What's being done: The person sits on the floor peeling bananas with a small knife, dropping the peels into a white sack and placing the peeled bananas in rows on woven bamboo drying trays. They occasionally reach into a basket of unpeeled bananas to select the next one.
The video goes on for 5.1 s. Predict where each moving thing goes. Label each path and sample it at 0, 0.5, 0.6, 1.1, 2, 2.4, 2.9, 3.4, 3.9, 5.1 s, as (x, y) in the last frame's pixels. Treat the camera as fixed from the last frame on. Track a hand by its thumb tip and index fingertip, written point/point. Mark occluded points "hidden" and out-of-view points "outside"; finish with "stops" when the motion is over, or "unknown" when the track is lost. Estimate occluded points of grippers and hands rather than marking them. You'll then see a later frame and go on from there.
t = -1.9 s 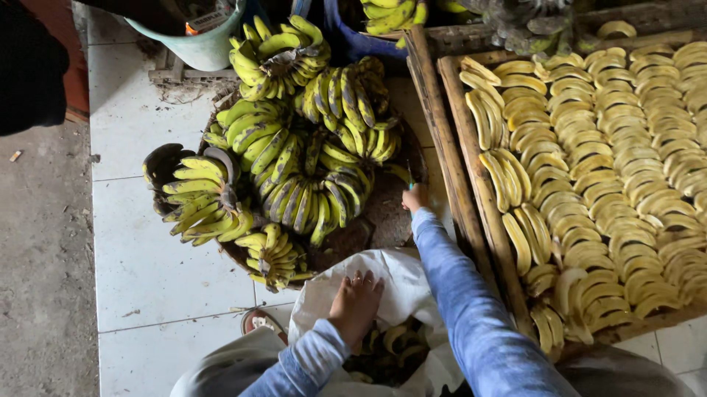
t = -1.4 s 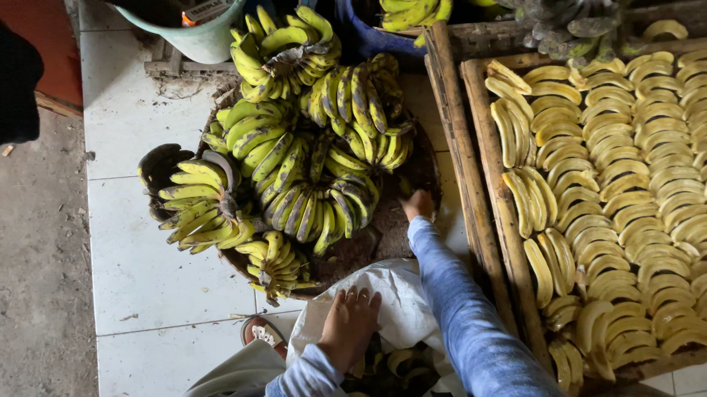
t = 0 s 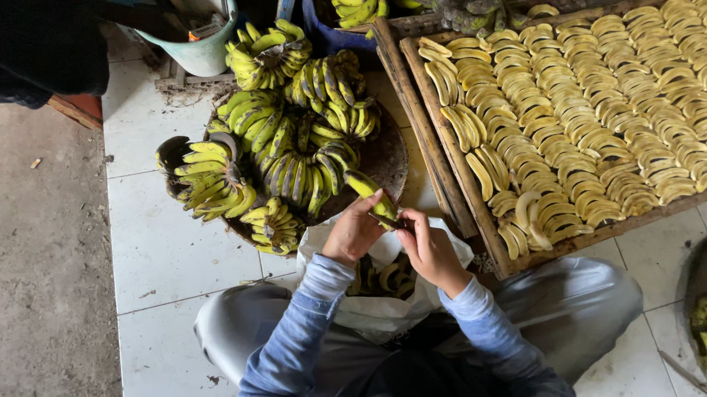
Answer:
small knife with teal handle: (389, 222) (464, 222) (449, 231) (418, 222) (454, 232) (425, 232) (556, 193) (378, 175) (354, 187) (392, 240)
small single banana: (372, 197) (384, 218) (383, 203) (396, 213) (382, 209) (392, 215) (545, 191) stops
white sack: (381, 278) (381, 278) (381, 278) (381, 278) (381, 278) (381, 278) (382, 271) (372, 278) (367, 275) (380, 278)
left hand: (377, 196)/(387, 196) (382, 229)/(380, 209) (386, 217)/(382, 207) (390, 213)/(402, 216) (373, 204)/(381, 198) (384, 212)/(387, 204) (379, 245)/(370, 214) (352, 266)/(351, 265) (356, 289)/(354, 285) (360, 207)/(380, 210)
right hand: (401, 231)/(403, 213) (480, 237)/(479, 216) (457, 243)/(450, 228) (406, 220)/(411, 215) (452, 219)/(444, 229) (406, 248)/(415, 229) (532, 194)/(553, 196) (363, 158)/(365, 160) (349, 143)/(350, 153) (403, 253)/(410, 228)

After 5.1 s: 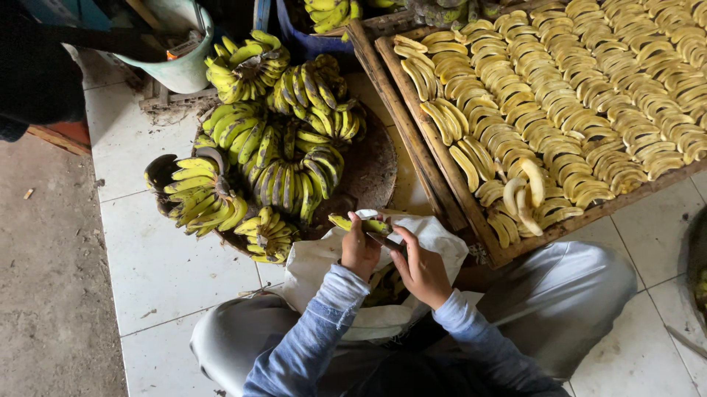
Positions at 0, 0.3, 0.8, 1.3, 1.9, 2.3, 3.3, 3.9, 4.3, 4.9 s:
small knife with teal handle: (382, 239) (388, 232) (385, 230) (391, 238) (406, 241) (412, 210) (414, 219) (433, 221) (412, 240) (429, 246)
small single banana: (359, 225) (363, 224) (364, 219) (384, 214) (369, 208) (388, 207) (385, 219) (388, 208) (326, 202) (410, 213)
banana peel: hidden hidden hidden hidden hidden hidden hidden (412, 220) (389, 246) hidden
left hand: (350, 209)/(370, 211) (356, 209)/(378, 210) (360, 210)/(378, 212) (383, 206)/(394, 207) (375, 206)/(377, 200) (386, 214)/(391, 209) (403, 225)/(386, 214) (384, 206)/(392, 199) (319, 194)/(323, 188) (402, 212)/(405, 203)
right hand: (394, 251)/(399, 226) (397, 244)/(402, 220) (395, 241)/(401, 221) (407, 245)/(405, 233) (423, 259)/(415, 231) (395, 211)/(404, 203) (399, 213)/(396, 224) (431, 203)/(421, 201) (396, 243)/(396, 235) (415, 240)/(411, 251)

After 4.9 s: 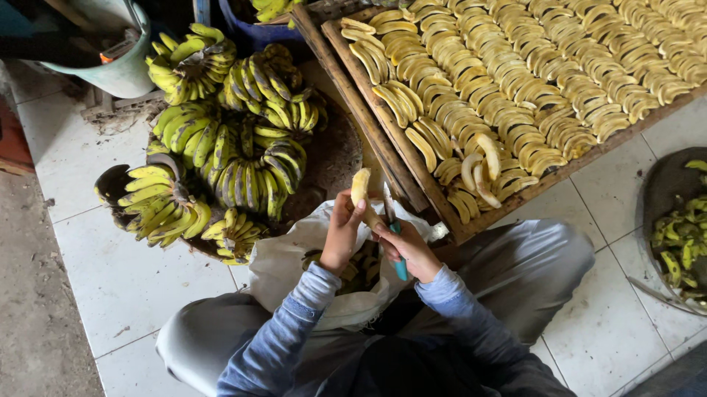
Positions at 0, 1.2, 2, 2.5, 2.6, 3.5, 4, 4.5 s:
small knife with teal handle: (394, 230) (543, 242) hidden hidden hidden (537, 267) (517, 245) (539, 233)
small single banana: (366, 201) (482, 182) stops
bamboo tray full of peeled bananas: (514, 83) (514, 83) (514, 83) (514, 83) (514, 83) (514, 83) (531, 95) (533, 98)
left hand: (364, 199)/(366, 190) (367, 153)/(395, 150) (370, 153)/(395, 148) (386, 169)/(408, 166) (390, 172)/(412, 169) (397, 176)/(380, 171) (421, 169)/(403, 160) (422, 158)/(417, 163)
right hand: (380, 226)/(377, 237) (567, 227)/(554, 227) (462, 218)/(452, 226) (460, 230)/(448, 237) (463, 230)/(451, 237) (533, 227)/(513, 228) (548, 211)/(519, 211) (551, 212)/(533, 198)

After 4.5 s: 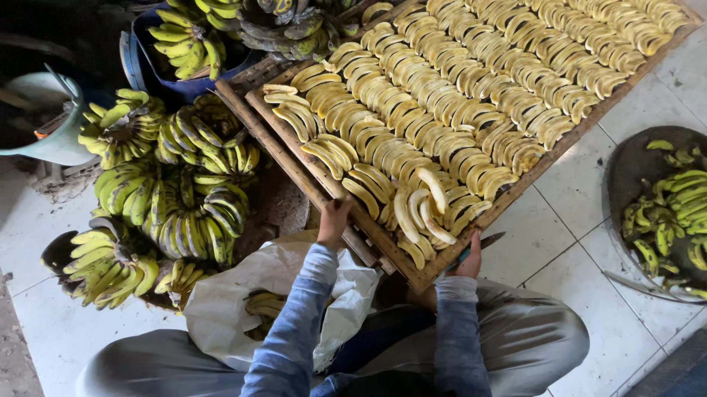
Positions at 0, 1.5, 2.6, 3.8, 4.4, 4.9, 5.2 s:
small knife with teal handle: (475, 248) (208, 226) (229, 234) (223, 244) (229, 226) (250, 205) (245, 192)
bamboo tray full of peeled bananas: (464, 108) (425, 84) stops
yellow-green banana bunch: hidden outside (281, 4) (153, 169) stops
blackened banana bunch: (285, 31) (285, 31) (285, 31) (281, 22) (287, 34) (268, 37) (215, 30)
left hand: (348, 188)/(349, 192) (200, 210)/(224, 201) (239, 227)/(253, 223) (235, 235)/(248, 230) (237, 213)/(249, 211) (253, 198)/(263, 204) (248, 185)/(258, 190)
right hand: (482, 226)/(467, 212) (244, 127)/(241, 123) outside outside (283, 22)/(305, 3) (261, 25)/(273, 4) (209, 45)/(206, 22)

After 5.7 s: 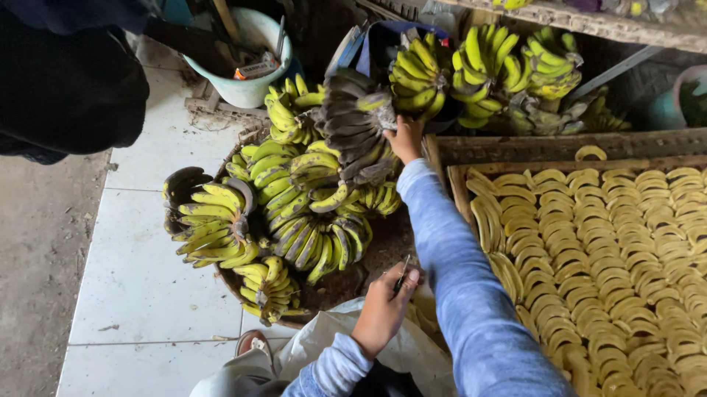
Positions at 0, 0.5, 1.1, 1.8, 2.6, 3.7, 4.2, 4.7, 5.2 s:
small knife with teal handle: (401, 278) (419, 293) (323, 300) (308, 302) (424, 332) (448, 309) (465, 303) (470, 307) (487, 308)
bamboo tray full of peeled bananas: (608, 276) (608, 276) (608, 276) (608, 276) (608, 276) (636, 304) (633, 307) (635, 312) (651, 307)
empty dark woven bamboo tray: (444, 187) (444, 187) (444, 187) (444, 187) (444, 187) (444, 187) (444, 187) (473, 282) (464, 260)
curved peeled banana: (591, 151) (591, 151) (600, 150) (604, 148) (605, 315) outside stops
left hand: (418, 275)/(418, 277) (434, 283)/(442, 292) (338, 296)/(345, 305) (331, 304)/(336, 310) (442, 330)/(444, 326) (477, 298)/(470, 294) (481, 269)/(486, 286) (491, 291)/(486, 284) (512, 303)/(500, 286)
right hand: (368, 120)/(387, 92) (500, 199)/(500, 195) (563, 137)/(574, 137) (589, 135)/(591, 134) (605, 313)/(600, 299) outside outside outside/(508, 393) (448, 342)/(461, 325)

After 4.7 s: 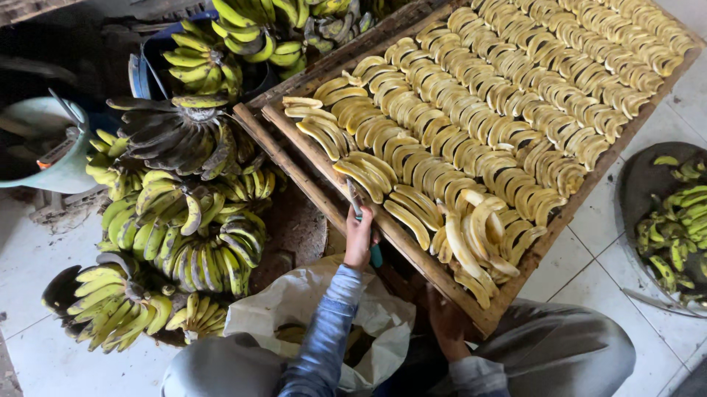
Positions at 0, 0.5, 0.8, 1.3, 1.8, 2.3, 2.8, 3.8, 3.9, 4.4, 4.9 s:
small knife with teal handle: (363, 224) (376, 216) (363, 215) (354, 198) (353, 206) (356, 190) (341, 236) (348, 277) (328, 288) (285, 309) (274, 277)
white sack: (320, 329) (320, 329) (320, 329) (320, 329) (320, 329) (320, 329) (320, 329) (301, 327) (300, 332) (297, 335) (311, 341)
bamboo tray full of peeled bananas: (481, 138) (492, 124) (486, 124) (483, 110) (485, 119) (487, 124) (443, 135) stops
empty dark woven bamboo tray: (326, 204) (328, 190) (327, 191) (305, 213) (305, 214) (305, 221) (304, 226) (314, 234) stops
left hand: (366, 200)/(369, 196) (386, 198)/(379, 190) (373, 196)/(364, 186) (366, 177)/(357, 168) (368, 185)/(358, 185) (376, 190)/(358, 186) (336, 209)/(360, 209) (309, 378)/(294, 383) outside (297, 354)/(290, 332) (314, 373)/(312, 350)
right hand: (422, 292)/(436, 271) (362, 264)/(368, 244) (362, 269)/(366, 243) (333, 346)/(339, 320) (340, 352)/(341, 325) (339, 353)/(344, 329) (353, 312)/(372, 300) (331, 294)/(332, 303) (322, 304)/(319, 307) (283, 330)/(288, 318) (261, 294)/(259, 280)

